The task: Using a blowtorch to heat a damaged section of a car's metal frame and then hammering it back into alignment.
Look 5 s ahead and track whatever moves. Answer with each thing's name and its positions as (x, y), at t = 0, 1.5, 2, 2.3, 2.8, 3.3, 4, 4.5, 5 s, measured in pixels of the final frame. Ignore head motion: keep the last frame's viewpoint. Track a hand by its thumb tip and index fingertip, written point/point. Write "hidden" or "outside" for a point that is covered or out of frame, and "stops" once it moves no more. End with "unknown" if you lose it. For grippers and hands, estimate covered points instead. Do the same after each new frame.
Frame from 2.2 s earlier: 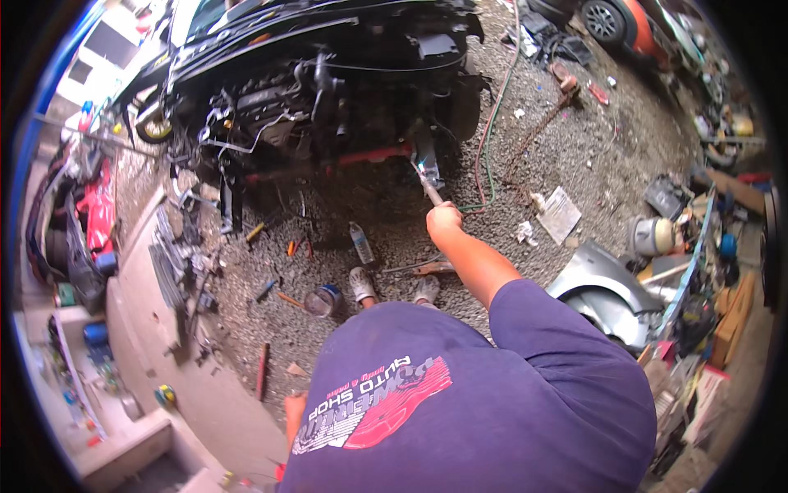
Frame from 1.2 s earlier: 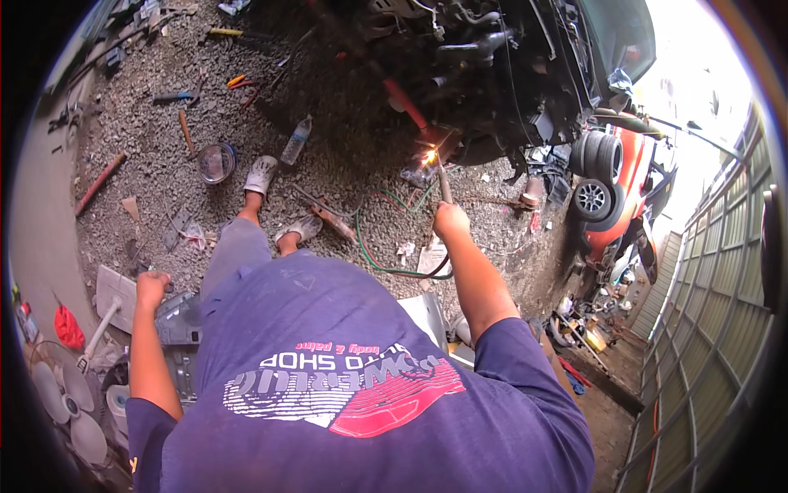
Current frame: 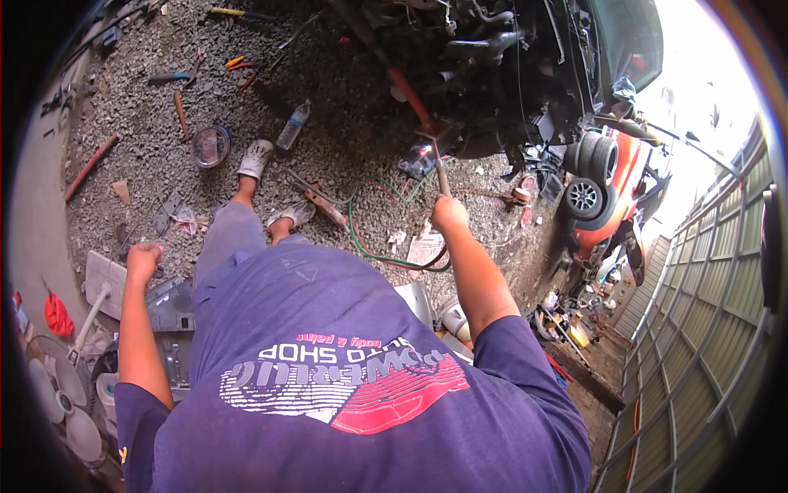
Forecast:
gas blowtorch: (443, 179) (424, 163) (422, 164) (428, 160) (417, 157) (420, 162) (419, 156) stops
small green lighter: (143, 240) (129, 231) (133, 227) (136, 226) (127, 234) (130, 227) stops
left hand: (160, 248)/(161, 250) (144, 241)/(146, 247) (147, 237)/(148, 241) stops
right hand: (441, 207)/(440, 205) (425, 185)/(429, 185) (423, 187)/(426, 187) (425, 183)/(428, 183) (421, 180)/(425, 180) (421, 186)/(425, 185) (419, 180)/(424, 178) (423, 171)/(429, 178) (427, 179)/(431, 178)

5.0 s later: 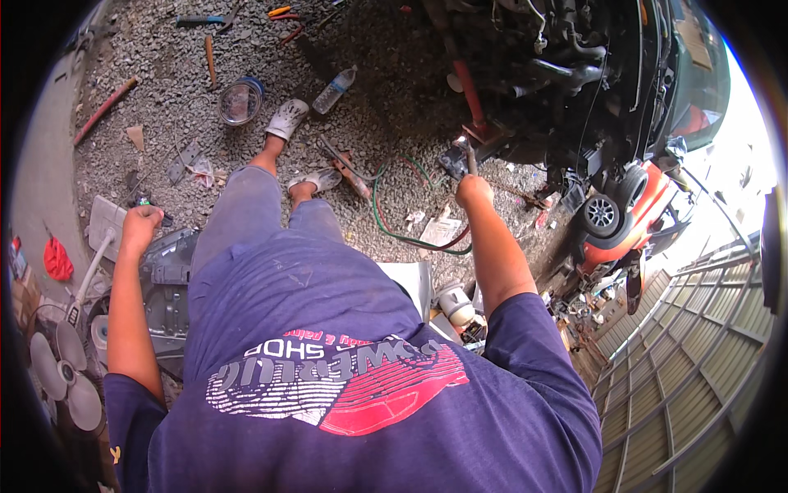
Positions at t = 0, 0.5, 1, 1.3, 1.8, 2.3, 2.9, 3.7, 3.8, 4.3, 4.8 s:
gas blowtorch: (472, 163) (472, 164) (474, 170) (464, 169) (469, 176) (487, 193) (484, 213) (449, 287) (444, 286) (417, 286) (415, 237)
small green lighter: (143, 201) (146, 197) (150, 192) (145, 200) (152, 193) (158, 181) (157, 180) (273, 205) (288, 208) (356, 225) (335, 229)
left hand: (160, 210)/(162, 215) (162, 210)/(163, 213) (163, 208)/(164, 213) (163, 209)/(164, 213) (166, 208)/(167, 211) (174, 193)/(174, 195) (171, 192)/(171, 197) (488, 229)/(487, 223) (462, 230)/(459, 224) (352, 236)/(347, 232) (332, 243)/(330, 231)
right hand: (469, 189)/(472, 186) (468, 188)/(472, 187) (466, 193)/(469, 192) (462, 195)/(466, 193) (461, 195)/(467, 200) (482, 219)/(482, 218) (475, 236)/(473, 232) (420, 298)/(426, 285) (412, 299)/(427, 285) (397, 290)/(400, 287) (404, 245)/(405, 245)

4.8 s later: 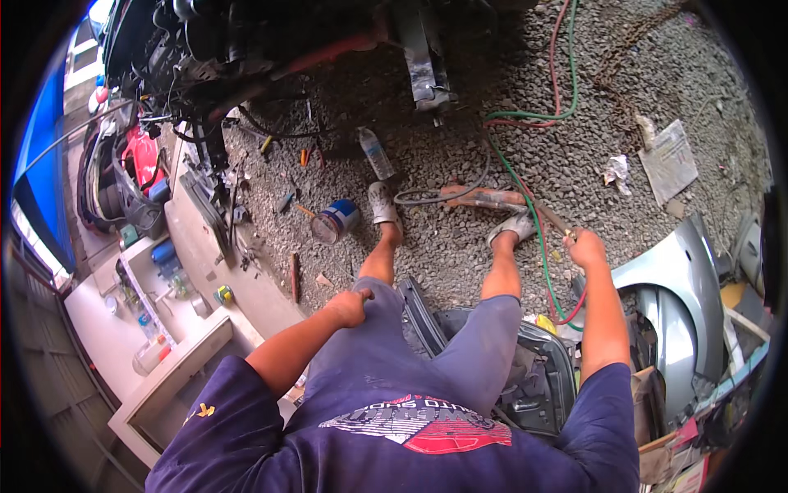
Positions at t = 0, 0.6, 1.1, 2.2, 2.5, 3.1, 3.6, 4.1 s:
gas blowtorch: (554, 219) (566, 198) (561, 186) stops
yellow-handled hammer: (266, 144) (266, 144) (266, 144) (266, 144) (266, 144) (267, 144) (264, 170) (224, 241)
small green lighter: (367, 295) (361, 324) hidden hidden hidden (229, 199) hidden hidden
left hand: (358, 312)/(369, 298) (362, 333)/(366, 324) (338, 350)/(345, 344) (209, 289)/(211, 288) (210, 249)/(211, 247) (232, 206)/(230, 200) (231, 219)/(231, 222) (193, 279)/(193, 281)
right hand: (566, 238)/(574, 235) (594, 218)/(605, 211) (549, 329)/(562, 320) (210, 246)/(214, 223) (222, 221)/(225, 205) (266, 147)/(268, 135) (260, 187)/(267, 185) (222, 253)/(227, 248)

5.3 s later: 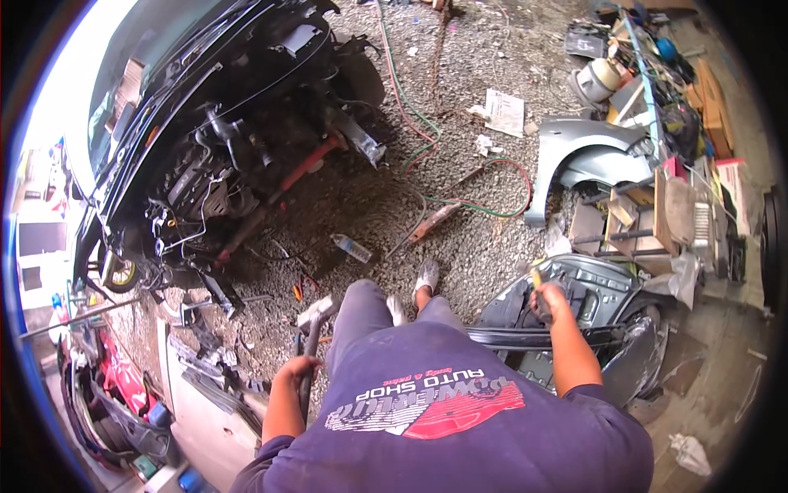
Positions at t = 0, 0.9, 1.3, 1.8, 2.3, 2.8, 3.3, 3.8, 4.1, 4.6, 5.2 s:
long-handled sledgehammer: (310, 351) (366, 243) (369, 216) (372, 198) (375, 195) (372, 204) (377, 202) (372, 204) (380, 201) (384, 201) (385, 210)
yellow-handled hammer: (538, 286) (495, 138) (472, 99) (417, 121) (547, 61) (464, 105) (452, 98) (471, 86) (428, 110) (469, 82) (448, 109)
left hand: (320, 363)/(317, 367) (372, 230)/(370, 234) (379, 203)/(379, 205) (377, 183)/(377, 186) (379, 183)/(379, 185) (371, 191)/(370, 192) (377, 178)/(378, 179) (369, 185)/(370, 185) (374, 182)/(377, 181) (378, 180)/(379, 181) (380, 188)/(382, 189)
right hand: (534, 286)/(531, 290) (499, 145)/(497, 147) (462, 109)/(463, 109) (426, 120)/(425, 124) (518, 74)/(521, 75) (470, 102)/(471, 106) (454, 106)/(453, 109) (472, 84)/(471, 87) (432, 116)/(433, 118) (463, 84)/(461, 87) (459, 106)/(460, 110)

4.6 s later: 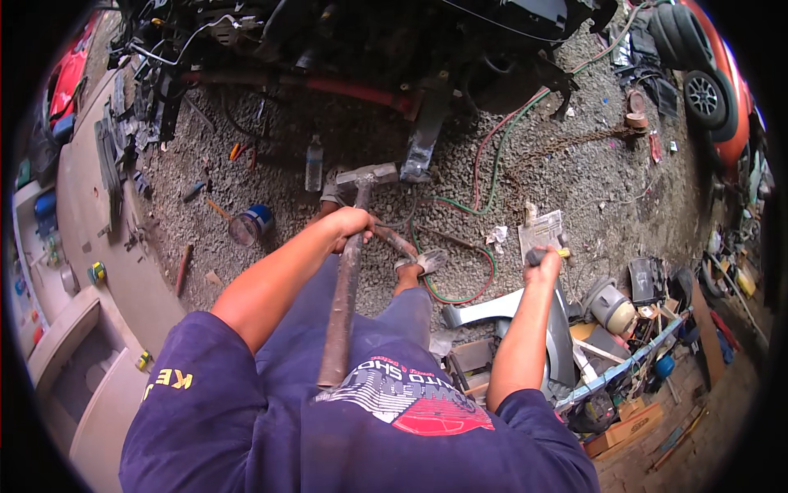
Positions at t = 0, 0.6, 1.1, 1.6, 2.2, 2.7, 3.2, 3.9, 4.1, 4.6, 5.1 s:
long-handled sledgehammer: (350, 261) (340, 266) (337, 256) (344, 252) (329, 233) (327, 225) (351, 232) (289, 336) (325, 347) (362, 354) (396, 347)
yellow-handled hammer: (557, 253) (512, 245) (475, 197) (543, 268) (532, 263) (460, 201) (499, 222) (507, 344) (501, 356) (512, 327) (525, 249)
left hand: (375, 225)/(373, 226) (367, 231)/(368, 233) (364, 227)/(362, 228) (371, 217)/(368, 220) (360, 194)/(359, 197) (360, 187)/(357, 192) (379, 195)/(375, 199) (320, 321)/(308, 310) (355, 338)/(343, 331) (377, 338)/(373, 325) (400, 324)/(393, 315)
right hand: (552, 243)/(548, 242) (521, 257)/(516, 257) (468, 219)/(469, 218) (515, 247)/(516, 247) (533, 269)/(529, 270) (462, 230)/(459, 218) (477, 229)/(480, 227) (498, 355)/(498, 354) (493, 367)/(493, 365) (520, 365)/(521, 361) (549, 281)/(548, 278)

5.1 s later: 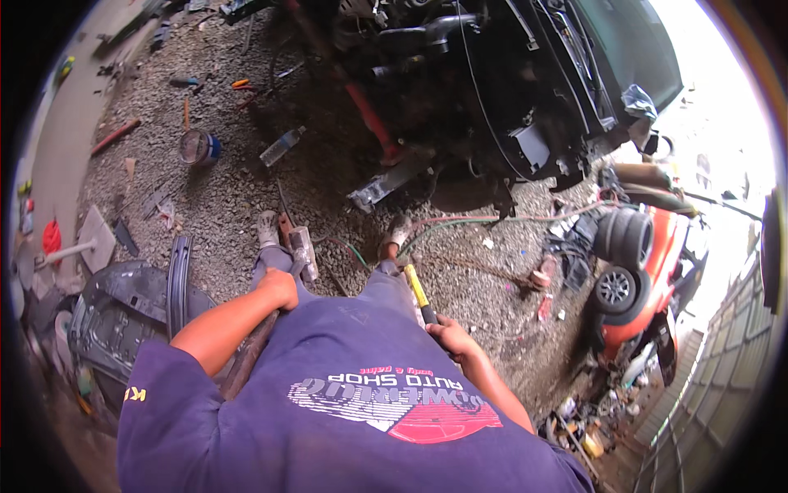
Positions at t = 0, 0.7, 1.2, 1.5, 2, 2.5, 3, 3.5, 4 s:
long-handled sledgehammer: (268, 320) (395, 296) (390, 277) (393, 267) (385, 244) (395, 259) (394, 260) (391, 253) (392, 253)
yellow-handled hammer: (420, 293) (488, 250) (493, 227) (479, 185) (475, 195) (434, 164) (368, 148) (353, 135) (372, 143)
left hand: (285, 300)/(281, 291) (407, 267)/(397, 262) (394, 238)/(381, 232) (396, 245)/(387, 245) (395, 233)/(392, 236) (402, 231)/(402, 235) (397, 226)/(396, 230) stops
right hand: (428, 325)/(427, 324) (506, 276)/(500, 272) (516, 253)/(511, 245) (511, 214)/(507, 212) (512, 219)/(504, 216) (474, 176)/(461, 162) (389, 145)/(369, 136) (384, 137)/(366, 127) (398, 141)/(376, 139)

